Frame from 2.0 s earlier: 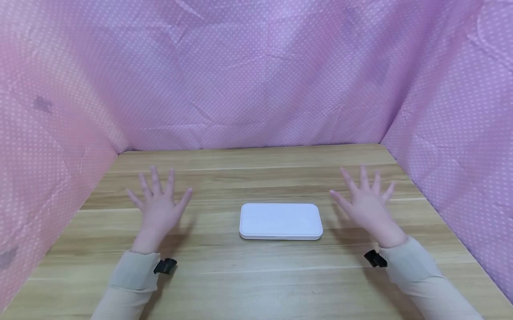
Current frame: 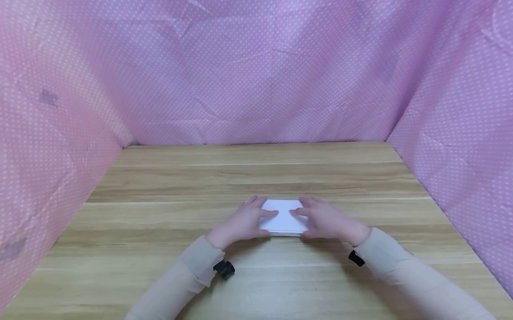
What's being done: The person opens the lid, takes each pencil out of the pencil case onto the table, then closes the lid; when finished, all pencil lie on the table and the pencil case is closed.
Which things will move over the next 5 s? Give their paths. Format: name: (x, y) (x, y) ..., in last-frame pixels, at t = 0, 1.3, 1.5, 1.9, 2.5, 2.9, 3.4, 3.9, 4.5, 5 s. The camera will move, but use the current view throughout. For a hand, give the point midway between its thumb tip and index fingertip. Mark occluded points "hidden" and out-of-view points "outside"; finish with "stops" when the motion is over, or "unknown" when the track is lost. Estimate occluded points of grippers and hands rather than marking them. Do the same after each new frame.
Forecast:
white pencil case lid: (283, 216) (283, 215) (283, 215) (283, 215) (283, 215) (283, 211) (284, 206) (283, 199) (283, 187) (281, 183)
left hand: (274, 226) (272, 225) (273, 225) (272, 225) (272, 225) (265, 220) (259, 216) (253, 207) (249, 207) (249, 212)
right hand: (296, 227) (296, 226) (296, 226) (296, 225) (297, 225) (298, 220) (301, 213) (302, 201) (307, 176) (309, 169)

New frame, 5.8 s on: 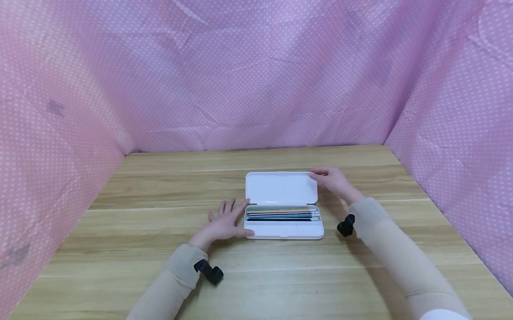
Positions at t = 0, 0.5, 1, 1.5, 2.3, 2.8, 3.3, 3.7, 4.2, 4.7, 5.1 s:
yellow pencil: (282, 212) (282, 212) (282, 212) (282, 212) (280, 212) (281, 213) (282, 212) (283, 201) (287, 196) (315, 187) (335, 182)
right hand: (308, 173) (299, 176) (281, 198) (278, 212) (281, 217) (280, 217) (279, 214) (279, 204) (288, 202) (314, 190) (329, 183)

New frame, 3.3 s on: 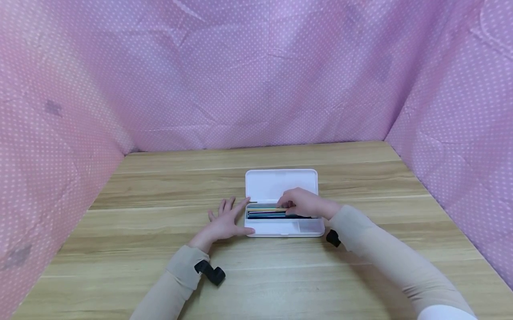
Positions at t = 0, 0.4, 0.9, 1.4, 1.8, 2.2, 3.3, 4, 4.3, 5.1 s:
yellow pencil: (281, 210) (282, 199) (287, 194) (314, 185) (334, 179) (338, 187) (332, 193) stops
right hand: (279, 213) (279, 202) (288, 200) (314, 188) (329, 181) (336, 186) (332, 195) (331, 194) (332, 193) (317, 183)

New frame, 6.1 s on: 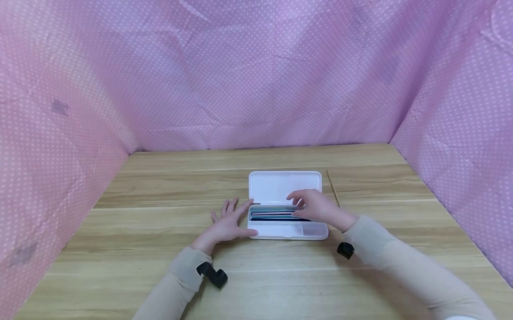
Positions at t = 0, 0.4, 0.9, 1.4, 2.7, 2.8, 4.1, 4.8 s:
blue striped pencil: (285, 217) (285, 217) (285, 215) (285, 215) (287, 208) (287, 207) (312, 195) (331, 188)
right hand: (288, 209) (288, 215) (289, 216) (289, 217) (285, 211) (285, 210) (313, 199) (329, 193)

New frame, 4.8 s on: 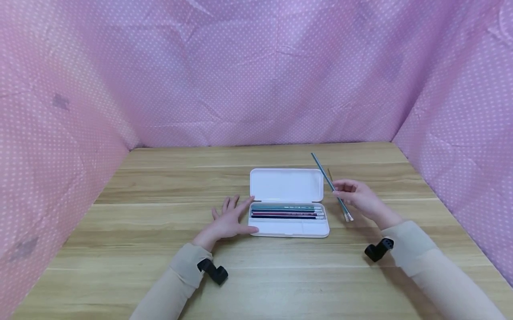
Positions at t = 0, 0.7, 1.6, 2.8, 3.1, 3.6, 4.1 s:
blue striped pencil: (333, 187) (347, 185) (348, 193) (343, 195) stops
right hand: (331, 191) (345, 186) (346, 195) (343, 197) (343, 198) (344, 197) (341, 191)

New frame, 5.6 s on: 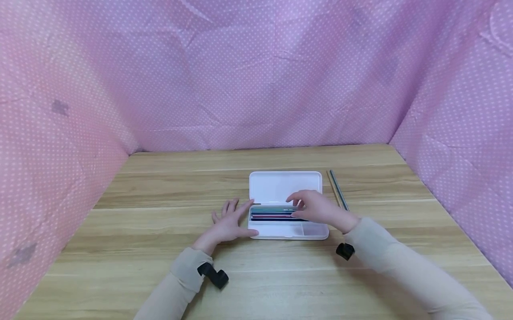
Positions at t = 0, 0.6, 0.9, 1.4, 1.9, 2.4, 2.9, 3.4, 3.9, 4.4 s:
red striped pencil: (285, 217) (285, 216) (285, 216) (285, 217) (285, 216) (286, 212) (291, 202) (298, 195) (310, 194) (331, 187)
right hand: (288, 211) (283, 219) (282, 220) (282, 222) (281, 223) (281, 218) (286, 204) (292, 195) (305, 192) (324, 184)

